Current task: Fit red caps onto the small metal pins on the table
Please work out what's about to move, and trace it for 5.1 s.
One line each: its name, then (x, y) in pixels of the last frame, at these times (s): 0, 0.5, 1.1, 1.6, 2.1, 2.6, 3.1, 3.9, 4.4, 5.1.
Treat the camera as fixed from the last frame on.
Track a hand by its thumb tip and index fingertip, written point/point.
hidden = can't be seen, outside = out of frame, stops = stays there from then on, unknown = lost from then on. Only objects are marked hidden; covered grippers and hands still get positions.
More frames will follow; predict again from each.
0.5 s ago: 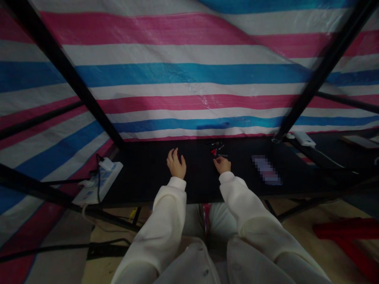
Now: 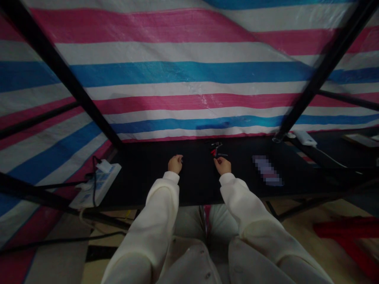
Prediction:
red cap: hidden (197, 161) (192, 160) (202, 156) (211, 156) (210, 157) (208, 154) (200, 157) (196, 163) (174, 154)
left hand: (182, 158)/(184, 156) (196, 159)/(195, 157) (192, 159)/(192, 158) (206, 158)/(205, 156) (214, 160)/(212, 159) (212, 157)/(212, 155) (206, 153)/(206, 152) (199, 159)/(198, 158) (199, 166)/(197, 166) (177, 157)/(175, 158)
right hand: (216, 159)/(217, 162) (201, 157)/(201, 167) (197, 163)/(196, 160) (215, 162)/(215, 161) (218, 160)/(218, 160) (218, 160)/(219, 160) (212, 160)/(213, 160) (200, 161)/(201, 162) (200, 167)/(199, 167) (215, 159)/(214, 159)

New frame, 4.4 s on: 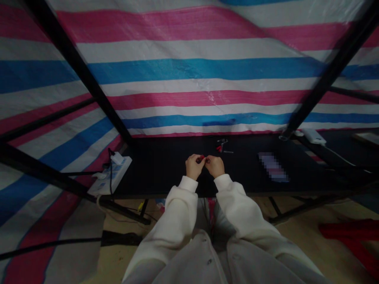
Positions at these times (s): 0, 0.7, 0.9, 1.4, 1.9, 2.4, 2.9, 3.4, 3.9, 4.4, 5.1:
red cap: (203, 157) (181, 148) (182, 148) (188, 147) stops
left hand: (205, 159)/(203, 159) (183, 151)/(181, 152) (185, 152)/(182, 152) (190, 150)/(187, 150) (190, 150)/(184, 148) (217, 154)/(219, 145) (218, 150)/(218, 144) (217, 150)/(219, 147) (221, 151)/(222, 144) (223, 149)/(223, 149) (217, 152)/(217, 145)
right hand: (206, 160)/(205, 161) (220, 154)/(220, 154) (220, 155)/(219, 155) (220, 155)/(219, 155) (220, 155)/(219, 156) (228, 152)/(227, 146) (226, 151)/(226, 147) (221, 149)/(222, 147) (229, 147)/(228, 146) (232, 149)/(231, 148) (231, 149)/(231, 147)

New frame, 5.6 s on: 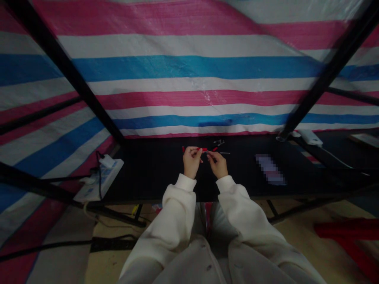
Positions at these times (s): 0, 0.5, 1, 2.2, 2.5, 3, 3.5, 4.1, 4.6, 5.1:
red cap: (204, 150) (199, 149) (203, 152) (187, 150) stops
red cap: (215, 148) (215, 148) (215, 148) (215, 148) (215, 148) (215, 148) (213, 149) (210, 151) (208, 151) (205, 153)
small metal pin: (226, 153) (226, 153) (226, 153) (226, 153) (226, 153) hidden hidden (217, 150) (212, 151) hidden
left hand: (202, 149)/(198, 149) (197, 151)/(194, 150) (200, 152)/(198, 150) (179, 155)/(181, 156) (180, 155)/(182, 156) (208, 153)/(208, 149) (216, 149)/(217, 149) (210, 149)/(207, 150) (206, 151)/(204, 152) (203, 152)/(202, 151)
right hand: (209, 156)/(207, 152) (210, 155)/(206, 151) (208, 155)/(204, 150) (188, 154)/(188, 152) (187, 154)/(188, 151) (222, 155)/(221, 148) (225, 157)/(222, 155) (221, 151)/(223, 150) (214, 151)/(213, 150) (207, 157)/(207, 156)

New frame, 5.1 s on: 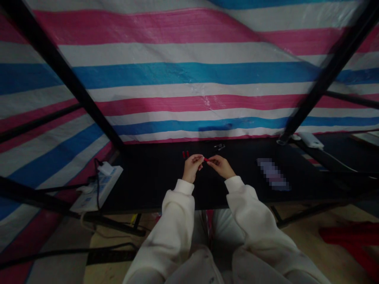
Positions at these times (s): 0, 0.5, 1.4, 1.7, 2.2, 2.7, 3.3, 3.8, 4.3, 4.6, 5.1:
red cap: (206, 159) (199, 154) (193, 153) stops
black cap: hidden hidden hidden hidden (201, 142) (197, 153) hidden hidden hidden (204, 152) (203, 154)
small metal pin: hidden hidden hidden hidden hidden hidden hidden hidden (225, 152) (212, 151) (210, 154)
left hand: (204, 158)/(203, 157) (189, 160)/(189, 161) (189, 161)/(190, 162) (190, 161)/(192, 163) (191, 161)/(192, 163) (196, 156)/(199, 160) (205, 162)/(206, 161) (204, 162)/(205, 161) (204, 160)/(202, 160) (201, 153)/(200, 154) (202, 153)/(201, 155)
right hand: (208, 163)/(208, 161) (198, 158)/(199, 157) (202, 147)/(205, 144) (203, 147)/(205, 142) (201, 145)/(202, 142) (201, 162)/(198, 160) (224, 151)/(221, 146) (223, 152)/(220, 151) (226, 154)/(226, 153) (219, 152)/(218, 151) (216, 154)/(214, 152)

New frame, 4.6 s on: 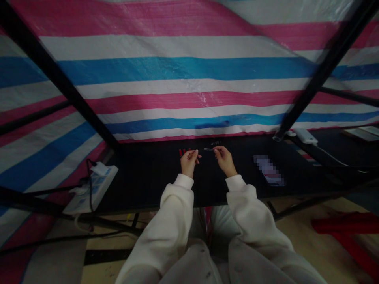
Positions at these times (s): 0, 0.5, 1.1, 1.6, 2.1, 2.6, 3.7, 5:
left hand: (198, 151)/(197, 153) (198, 151)/(197, 154) (205, 152)/(203, 153) (201, 153)/(199, 151) (189, 157)/(189, 160) (188, 157)/(188, 160) (189, 157)/(189, 161) (197, 153)/(197, 153)
right hand: (216, 150)/(215, 149) (213, 152)/(211, 150) (210, 152)/(209, 152) (201, 157)/(202, 155) (196, 154)/(196, 154) (194, 156)/(195, 155) (212, 141)/(211, 143) (207, 141)/(205, 143)

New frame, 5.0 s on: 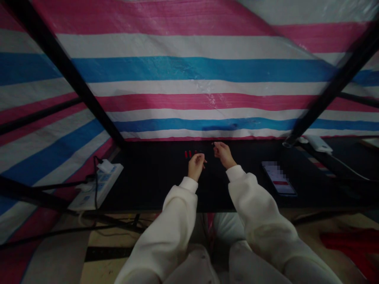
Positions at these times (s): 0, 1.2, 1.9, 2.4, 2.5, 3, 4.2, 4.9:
black cap: hidden (217, 153) (220, 150) (214, 154) (210, 156) (206, 155) (207, 154) hidden
small metal pin: (213, 144) (222, 151) (221, 149) hidden hidden hidden hidden hidden
left hand: (205, 156)/(204, 156) (214, 154)/(213, 153) (218, 147)/(217, 147) (202, 155)/(203, 157) (200, 159)/(201, 162) (199, 162)/(200, 165) (195, 161)/(196, 164) (212, 163)/(209, 154)
right hand: (215, 144)/(213, 146) (231, 146)/(226, 145) (224, 150)/(220, 149) (213, 154)/(214, 154) (210, 156)/(212, 156) (205, 158)/(206, 157) (218, 166)/(216, 165) (218, 166)/(216, 164)

